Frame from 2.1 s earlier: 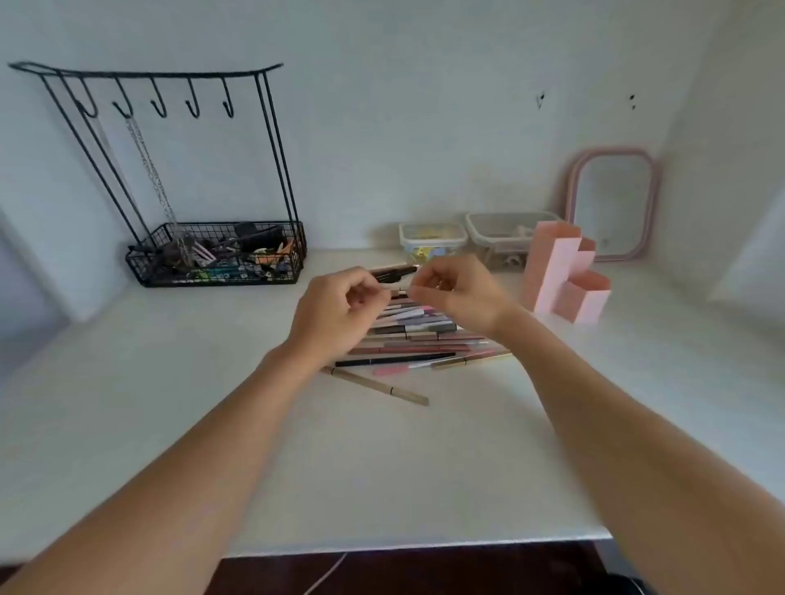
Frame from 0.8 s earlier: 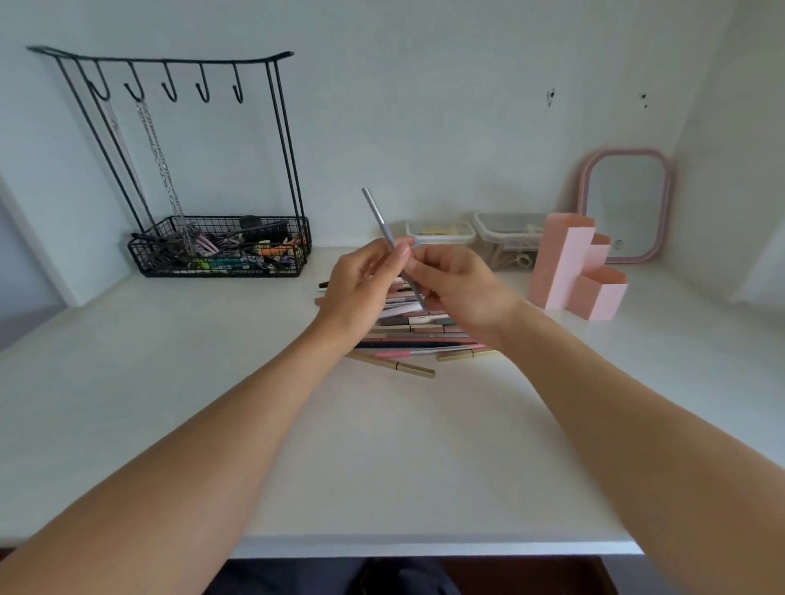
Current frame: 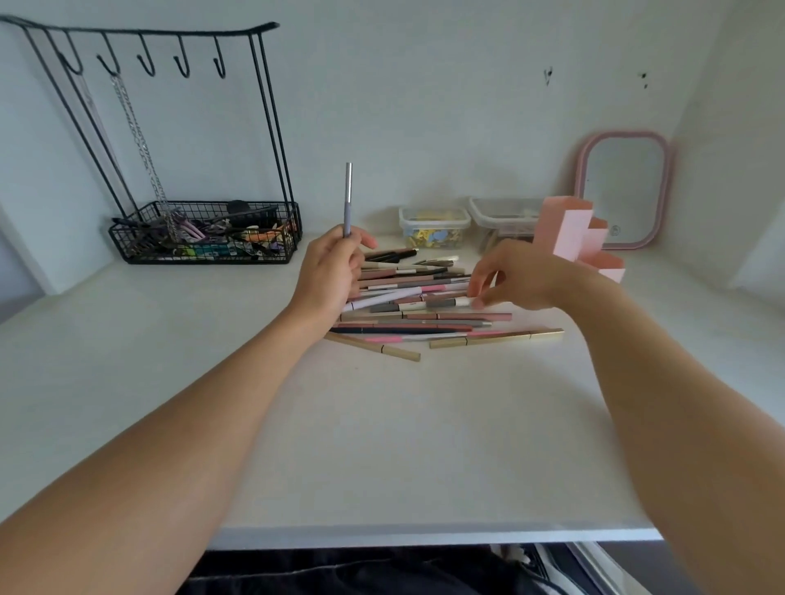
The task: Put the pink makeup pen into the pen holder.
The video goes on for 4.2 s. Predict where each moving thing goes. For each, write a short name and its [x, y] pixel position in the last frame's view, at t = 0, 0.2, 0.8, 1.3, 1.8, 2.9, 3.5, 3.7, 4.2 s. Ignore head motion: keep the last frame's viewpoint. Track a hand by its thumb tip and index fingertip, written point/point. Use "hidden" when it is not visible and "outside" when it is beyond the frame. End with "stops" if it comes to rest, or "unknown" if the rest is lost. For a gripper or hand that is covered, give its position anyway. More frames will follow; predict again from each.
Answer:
thin lavender-gray pen with silver cap: [347, 221] [344, 220] [379, 233] [331, 221] [337, 223] hidden hidden hidden hidden
white makeup pen with gray cap: [464, 301] [474, 270] [398, 249] [329, 232] [332, 235] [341, 238] [333, 238] [335, 241] [350, 246]
white makeup pen with gray cap: [427, 305] [427, 305] [427, 305] [427, 305] [418, 290] [349, 231] [341, 230] [343, 233] [361, 237]
dusty rose makeup pen: hidden hidden hidden [433, 301] [433, 301] [433, 301] [447, 288] [431, 219] [371, 234]
left hand: [354, 235]/[373, 250] [357, 234]/[376, 244] [389, 240]/[413, 240] [349, 222]/[343, 250] [354, 223]/[354, 253] [360, 228]/[365, 256] [365, 221]/[350, 264] [368, 221]/[356, 265] [404, 237]/[399, 261]
right hand: [471, 305]/[471, 300] [467, 266]/[470, 265] [403, 249]/[402, 247] [455, 291]/[452, 288] [452, 291]/[450, 291] [429, 281]/[428, 286] [476, 292]/[469, 291] [446, 251]/[442, 252] [378, 273]/[376, 272]

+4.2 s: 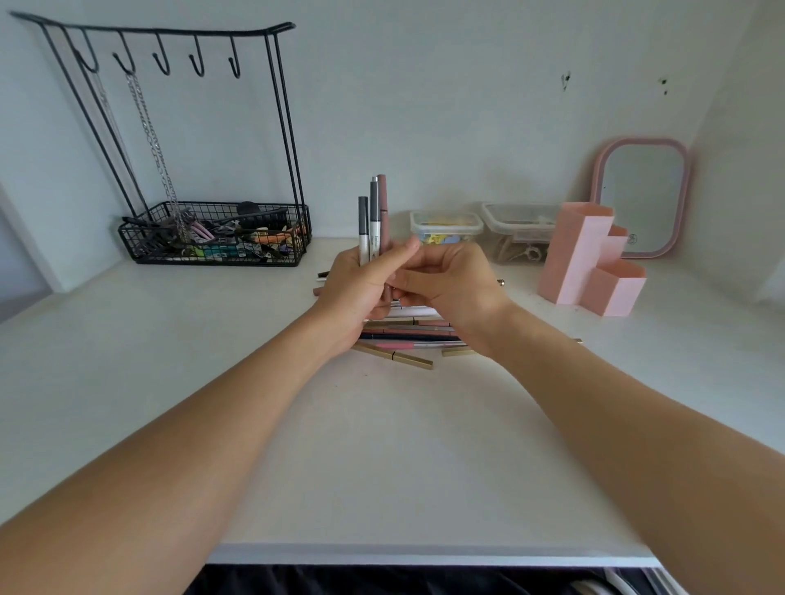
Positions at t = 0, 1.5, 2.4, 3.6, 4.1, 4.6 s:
white makeup pen with gray cap: [363, 248] [363, 248] [339, 241] [374, 257] [342, 241] [332, 241]
white makeup pen with gray cap: [374, 239] [379, 243] [349, 238] [386, 257] [352, 238] [341, 239]
dusty rose makeup pen: [385, 236] [392, 231] [354, 223] hidden hidden hidden
dusty rose makeup pen: hidden [414, 232] [363, 224] hidden hidden hidden
thin gray makeup pen: [436, 330] [436, 330] [439, 330] [404, 252] [365, 233] [353, 235]
bunch of pink, white and gray makeup pens: hidden [378, 244] [352, 239] [389, 251] [356, 239] [346, 239]
left hand: [418, 240]/[411, 265] [434, 261]/[409, 273] [386, 222]/[376, 262] [426, 268]/[405, 294] [388, 228]/[388, 249] [376, 221]/[372, 255]
right hand: [391, 277]/[389, 276] [414, 252]/[411, 250] [447, 327]/[443, 325] [405, 258]/[404, 261] [433, 310]/[438, 312] [445, 330]/[455, 334]

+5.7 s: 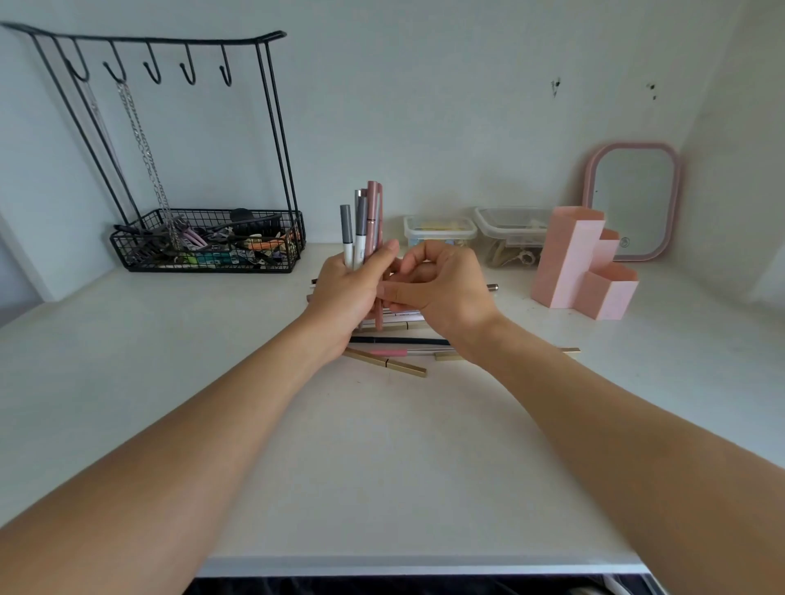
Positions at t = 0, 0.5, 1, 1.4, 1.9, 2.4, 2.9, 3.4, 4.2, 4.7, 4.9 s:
white makeup pen with gray cap: [348, 254] [329, 249] [326, 246] [338, 253] hidden hidden hidden hidden hidden hidden hidden
white makeup pen with gray cap: [359, 252] [339, 246] [335, 238] [348, 250] hidden hidden hidden hidden hidden hidden hidden
long salmon pink makeup pen: [378, 255] [357, 244] hidden hidden hidden hidden hidden hidden hidden hidden hidden
long dark navy makeup pen: [402, 340] [403, 340] [437, 306] [397, 237] [362, 253] [357, 245] [373, 251] hidden hidden hidden hidden
pink and silver makeup pen: [435, 352] [435, 352] [435, 352] [435, 352] [435, 352] [437, 350] [433, 241] [395, 272] [387, 260] [360, 243] [363, 242]
white makeup pen: hidden hidden hidden hidden hidden hidden [439, 299] [439, 303] [440, 307] [417, 215] [398, 213]
bunch of pink, white and gray makeup pens: [364, 254] [344, 250] [340, 246] [357, 252] [348, 250] [346, 248] [361, 255] [381, 268] [377, 260] [348, 248] [350, 247]
left hand: [399, 241]/[398, 267] [376, 235]/[381, 257] [372, 217]/[359, 262] [408, 242]/[400, 257] [381, 234]/[375, 270] [384, 227]/[360, 265] [409, 243]/[400, 269] [430, 290]/[420, 288] [416, 260]/[396, 287] [399, 235]/[380, 264] [407, 250]/[395, 257]
right hand: [378, 292]/[401, 278] [423, 336]/[422, 333] [456, 309]/[459, 314] [402, 270]/[399, 274] [395, 308]/[402, 303] [409, 350]/[411, 350] [438, 218]/[436, 226] [398, 254]/[398, 250] [451, 311]/[442, 305] [432, 264]/[427, 271] [396, 271]/[388, 274]

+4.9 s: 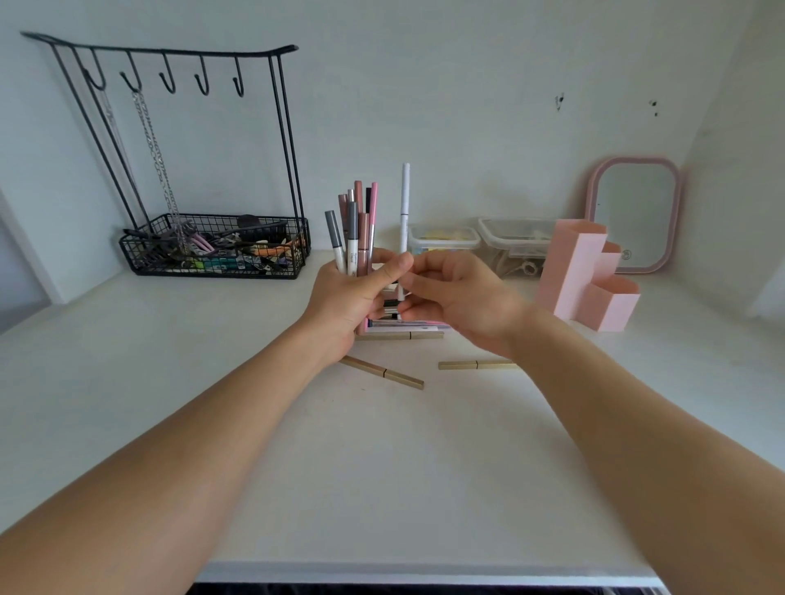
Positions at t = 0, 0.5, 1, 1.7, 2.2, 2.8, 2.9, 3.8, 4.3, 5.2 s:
white makeup pen: [405, 223] [380, 259] [364, 238] [370, 241] hidden hidden hidden hidden hidden hidden
white makeup pen: [442, 315] [442, 315] [442, 316] [444, 271] [388, 263] [365, 252] [364, 252] hidden hidden hidden
pink and silver makeup pen: [401, 324] [401, 324] [401, 324] [401, 324] [399, 324] [397, 324] [397, 324] [399, 239] [373, 255] [364, 253]
left hand: [413, 260]/[401, 266] [407, 258]/[397, 278] [388, 244]/[372, 261] [398, 246]/[378, 272] [418, 264]/[401, 279] [387, 248]/[374, 268] [390, 249]/[372, 267] [402, 246]/[383, 261] [402, 266]/[389, 279] [394, 256]/[382, 275]
right hand: [402, 280]/[393, 283] [378, 308]/[384, 310] [463, 314]/[461, 304] [457, 290]/[453, 288] [388, 299]/[398, 290] [426, 326]/[425, 325] [424, 328]/[427, 326] [423, 266]/[422, 280] [386, 296]/[389, 294] [413, 332]/[415, 331]

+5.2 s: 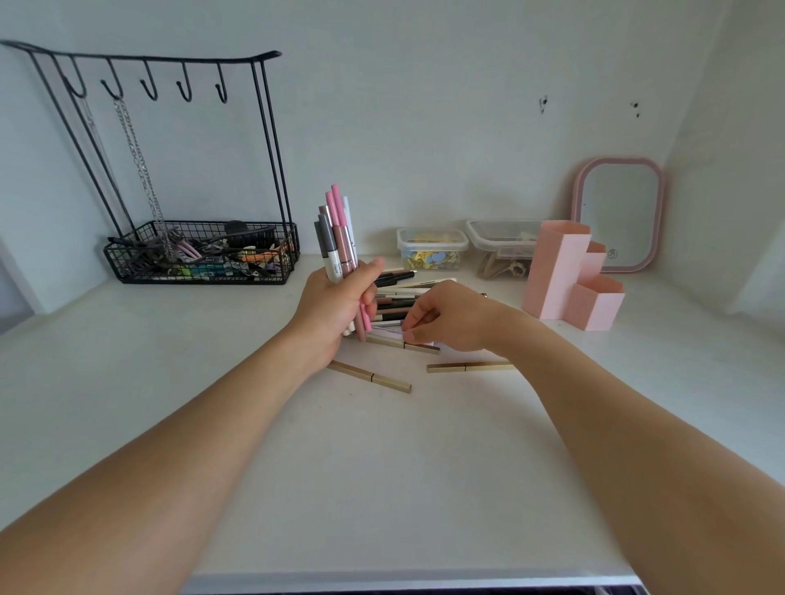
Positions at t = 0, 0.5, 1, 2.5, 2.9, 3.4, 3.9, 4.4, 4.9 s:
lilac and silver makeup pen: [392, 334] [415, 290] [390, 279] hidden hidden hidden hidden hidden hidden
bunch of pink, white and gray makeup pens: [346, 260] [334, 256] [351, 262] [473, 277] [649, 237] [675, 252] [658, 195] [616, 204] [607, 240]
left hand: [380, 260]/[369, 279] [372, 245]/[359, 263] [416, 285]/[392, 290] [409, 295]/[411, 287] [410, 296]/[411, 292] stops
right hand: [402, 336]/[404, 335] [425, 295]/[429, 307] [374, 311]/[379, 309] [438, 274]/[447, 285] [609, 238]/[610, 237] [629, 237]/[637, 240] [630, 179]/[638, 184] [590, 200]/[590, 203] [574, 250]/[571, 252]

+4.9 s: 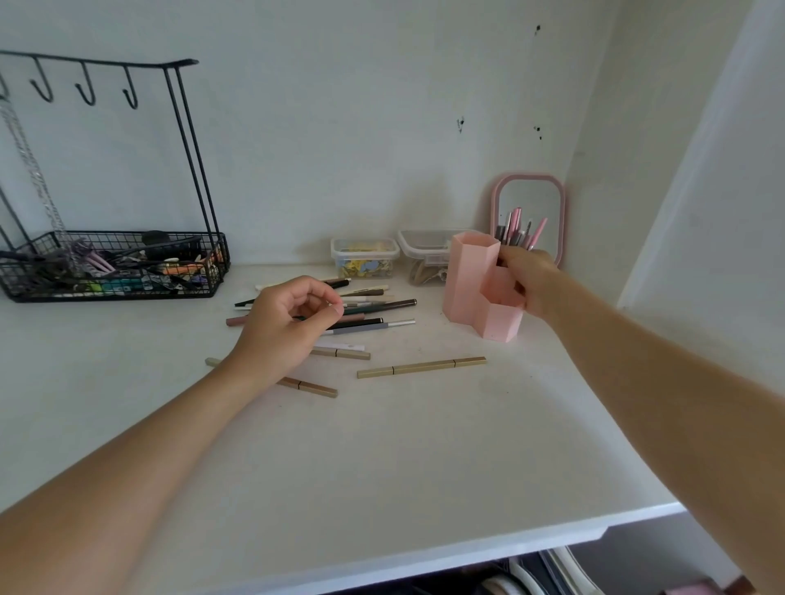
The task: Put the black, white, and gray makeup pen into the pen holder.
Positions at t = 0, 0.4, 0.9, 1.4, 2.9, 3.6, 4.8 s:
black makeup pen with silver cap: [347, 324] [347, 324] [347, 324] [335, 331] [243, 266] [254, 264] [254, 256]
white makeup pen with beige cap: hidden hidden hidden hidden [332, 306] [331, 311] [242, 244]
left hand: [340, 309]/[342, 306] [338, 307]/[340, 304] [303, 307]/[307, 296] [311, 326]/[310, 304] [255, 268]/[266, 288] [265, 270]/[276, 283] [269, 260]/[263, 284]
right hand: [489, 258]/[488, 259] [530, 196]/[581, 189] [343, 323]/[334, 310] [354, 333]/[350, 325] [340, 307]/[331, 298] [347, 319]/[345, 308] [340, 315]/[337, 313]

